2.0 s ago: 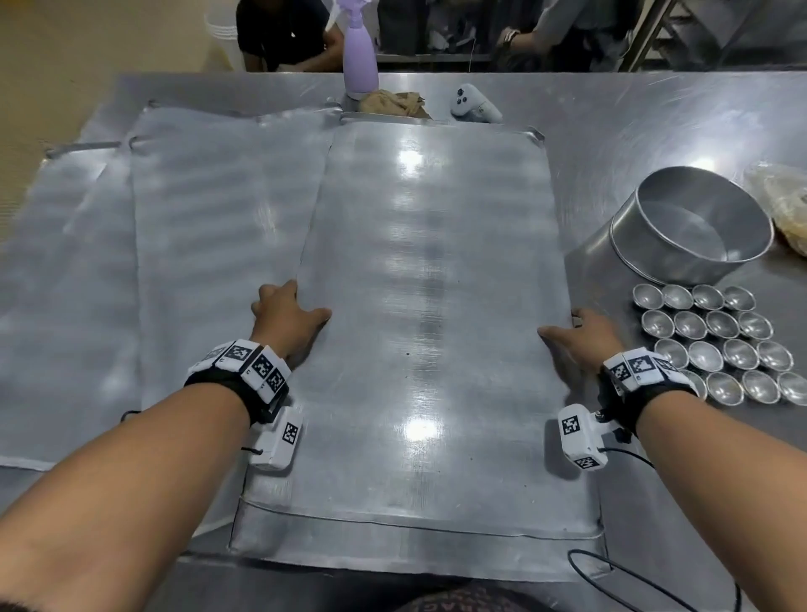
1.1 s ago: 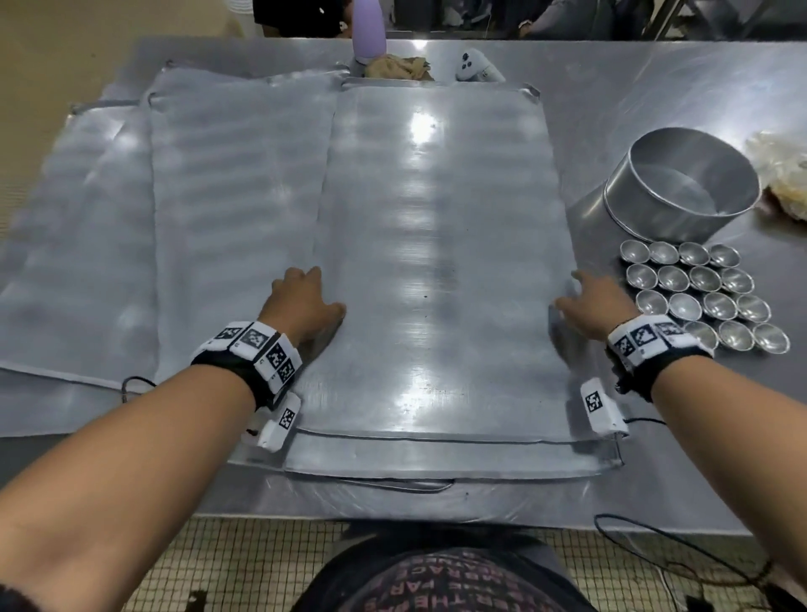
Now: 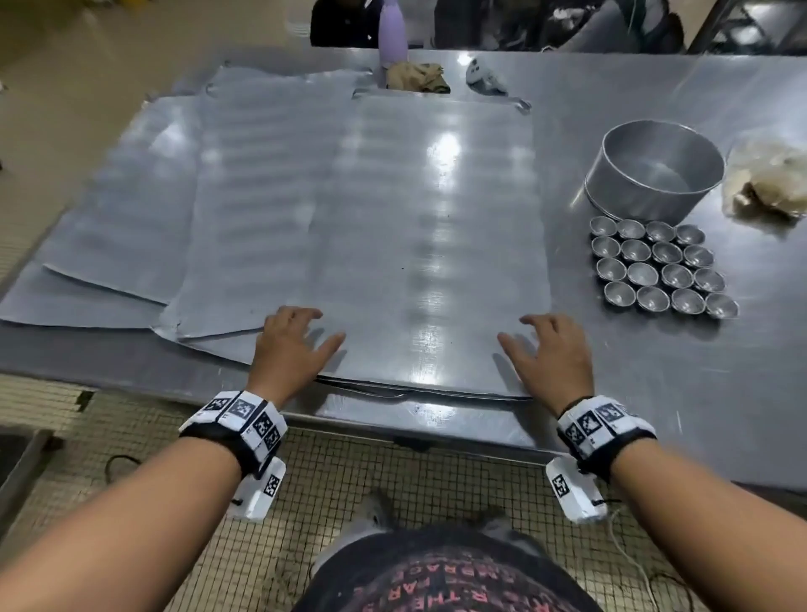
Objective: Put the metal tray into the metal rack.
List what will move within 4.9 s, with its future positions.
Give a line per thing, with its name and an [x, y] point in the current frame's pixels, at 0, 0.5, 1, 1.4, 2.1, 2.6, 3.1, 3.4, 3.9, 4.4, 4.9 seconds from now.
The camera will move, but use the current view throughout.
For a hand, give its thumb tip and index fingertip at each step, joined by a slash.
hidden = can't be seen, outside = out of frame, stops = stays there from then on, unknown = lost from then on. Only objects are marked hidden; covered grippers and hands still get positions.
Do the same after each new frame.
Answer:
stack of flat metal trays: [431, 227] [419, 224] [435, 264] [451, 302] [471, 309] [379, 241] outside hidden hidden outside outside
left hand: [342, 336]/[322, 319] [311, 295]/[289, 292] [317, 315]/[301, 312] [326, 367]/[315, 379] [347, 378]/[337, 386] [244, 367]/[224, 377] outside unknown
right hand: [502, 337]/[521, 325] [538, 329]/[545, 336] [573, 355]/[590, 357] [601, 382]/[619, 412] [618, 367]/[630, 375] [552, 284]/[570, 280] [205, 157]/[255, 138] outside outside outside outside

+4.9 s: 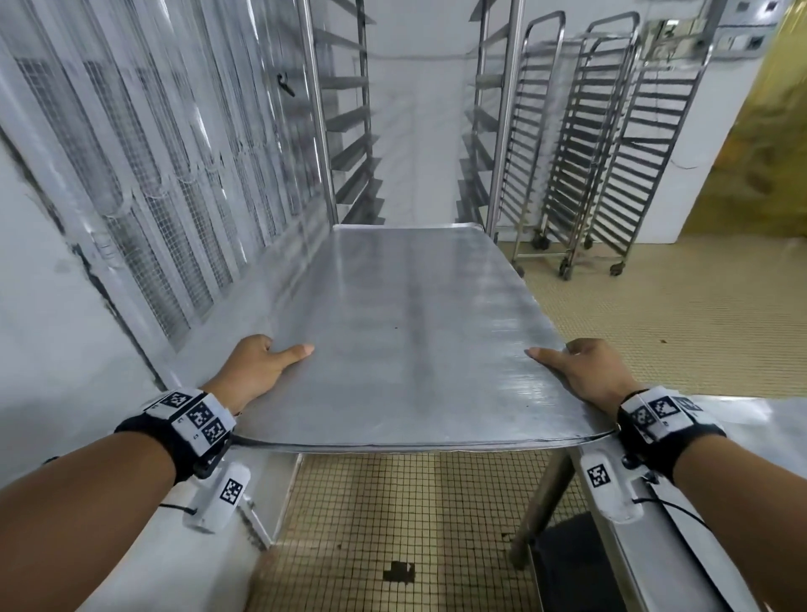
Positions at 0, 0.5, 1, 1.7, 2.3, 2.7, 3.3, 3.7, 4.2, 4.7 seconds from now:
stack of flat metal trays: [414, 315] [420, 290] [409, 269] [398, 256] [405, 234] [405, 225] [400, 217] [399, 218] [402, 207] [411, 192]
left hand: [313, 344]/[283, 360] [333, 317]/[312, 332] [338, 289]/[313, 301] [341, 283]/[328, 286] [354, 255]/[337, 263] [357, 247]/[347, 256] [366, 285]/[362, 258] [392, 278]/[393, 268] [390, 264]/[389, 263] [397, 244]/[396, 247]
right hand: [528, 346]/[569, 378] [517, 314]/[550, 335] [489, 293]/[515, 318] [465, 289]/[486, 299] [463, 261]/[483, 268] [463, 252]/[481, 259] [416, 278]/[434, 265] [411, 283]/[414, 273] [422, 261]/[425, 265] [427, 242]/[429, 242]

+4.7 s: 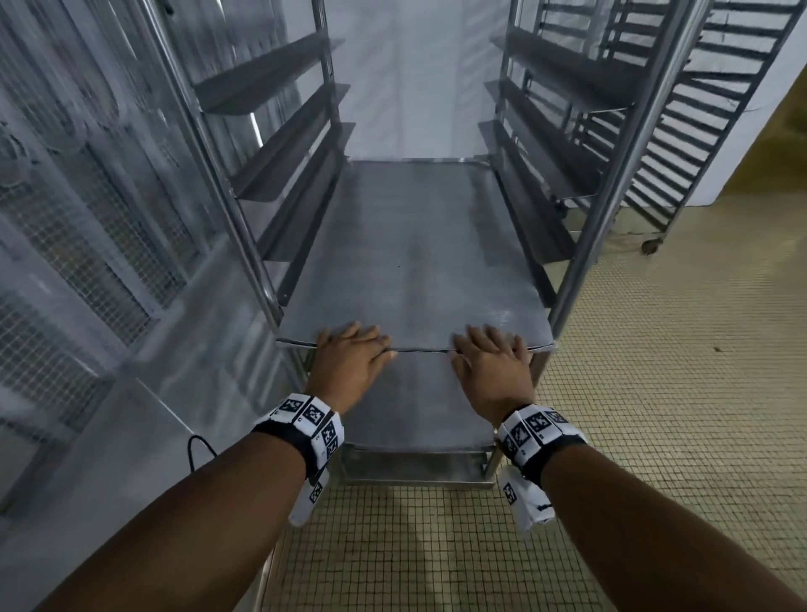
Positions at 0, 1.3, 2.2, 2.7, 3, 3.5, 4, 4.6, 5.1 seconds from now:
stack of flat metal trays: [416, 242] [402, 220] hidden hidden hidden hidden hidden hidden hidden
left hand: [391, 351]/[388, 344] [455, 392]/[450, 340] unknown
right hand: [452, 352]/[454, 340] [523, 427]/[535, 425] unknown

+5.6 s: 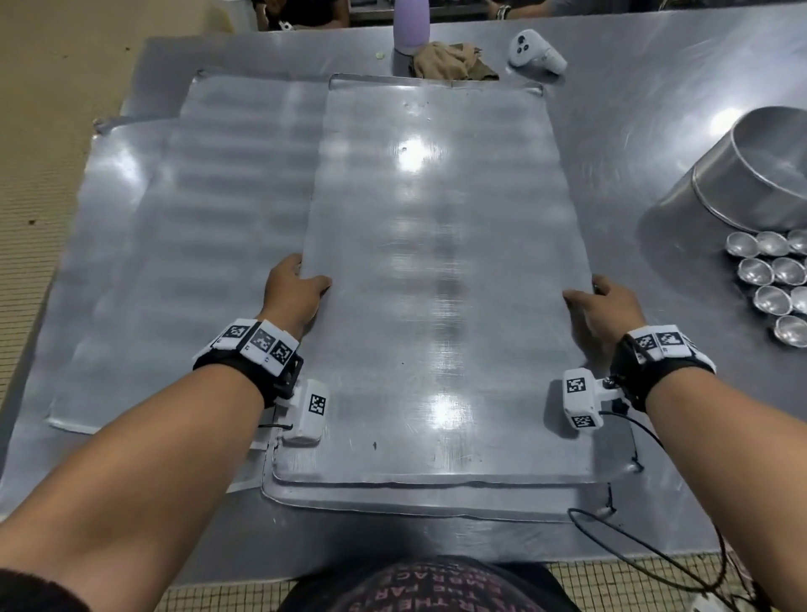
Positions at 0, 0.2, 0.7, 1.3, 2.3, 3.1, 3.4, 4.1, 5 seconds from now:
stack of flat metal trays: [444, 262] [441, 260] [438, 265] [464, 284] [503, 313] [548, 349] [540, 366] [519, 343] [570, 410]
left hand: [328, 279]/[322, 262] [329, 283]/[325, 277] [309, 313]/[312, 322] [415, 350]/[396, 320] [428, 489]/[383, 430] [456, 514]/[424, 495] [449, 520]/[414, 515] [377, 472]/[326, 450] [452, 572]/[401, 559]
right hand: [566, 294]/[570, 281] [558, 297]/[569, 286] [579, 326]/[586, 313] [556, 397]/[561, 382] [632, 441]/[658, 414] [595, 505]/[603, 485] [594, 512]/[612, 508] [627, 473]/[653, 432] [681, 455]/[704, 427]

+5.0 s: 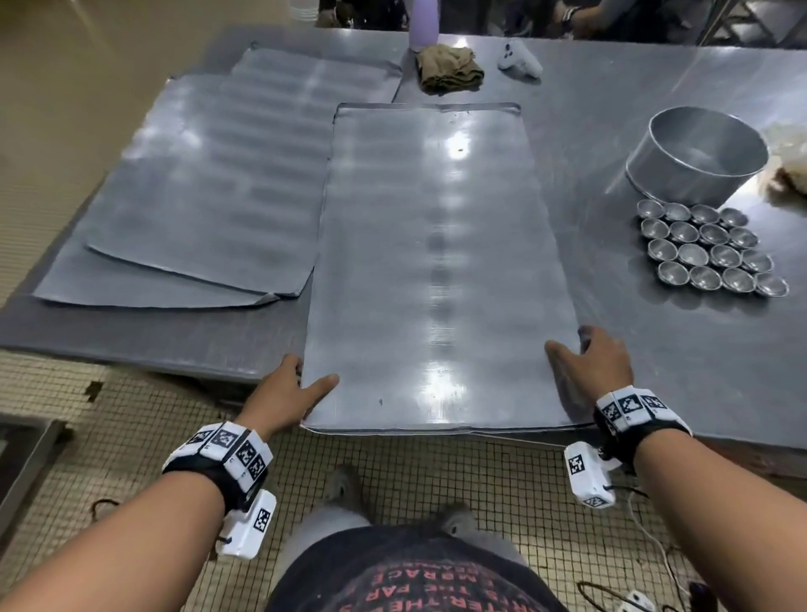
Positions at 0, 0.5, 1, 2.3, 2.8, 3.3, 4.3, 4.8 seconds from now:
stack of flat metal trays: [436, 250] [437, 255] [437, 262] [493, 334] [518, 357] [534, 348] hidden hidden
left hand: [340, 376]/[308, 373] [336, 356]/[295, 360] [347, 363]/[303, 367] [382, 461]/[345, 414] [383, 430]/[356, 421] [383, 425]/[355, 408] unknown
right hand: [548, 341]/[579, 334] [548, 356]/[579, 348] [550, 369]/[584, 358] [606, 484]/[639, 447] [666, 461]/[662, 457] [697, 452]/[698, 445] outside outside

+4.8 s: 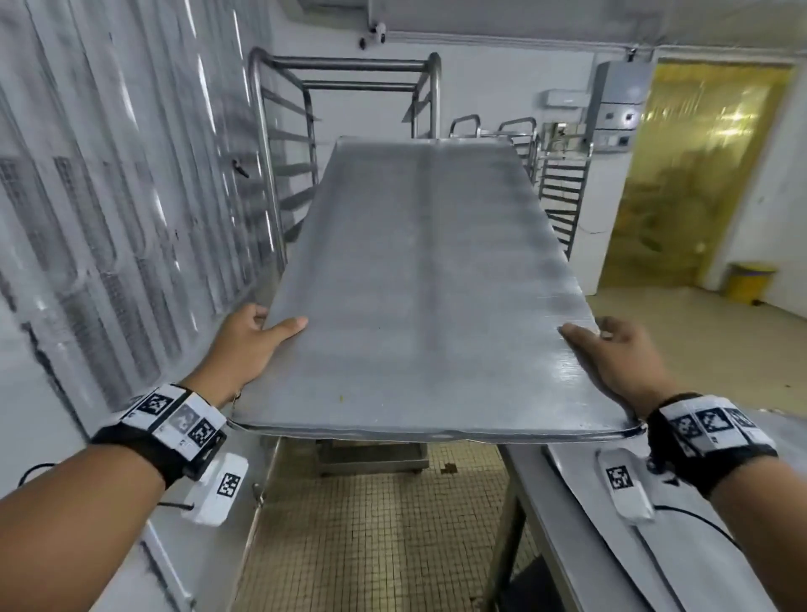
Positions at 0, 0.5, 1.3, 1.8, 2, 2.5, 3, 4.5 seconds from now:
stack of flat metal trays: [429, 271] [381, 333] [344, 307] [351, 292] [354, 282] [359, 266] [352, 259] [356, 243]
left hand: [307, 319]/[287, 320] [267, 382]/[246, 397] [271, 340]/[257, 346] [284, 321]/[272, 326] [293, 306]/[280, 316] [302, 291]/[282, 288] [310, 305]/[302, 293] [340, 278]/[335, 280]
right hand: [564, 326]/[570, 335] [487, 355]/[514, 372] [422, 329]/[439, 347] [416, 314]/[430, 324] [416, 302]/[429, 312] [412, 284]/[422, 296] [366, 291]/[377, 287] [365, 279]/[365, 278]

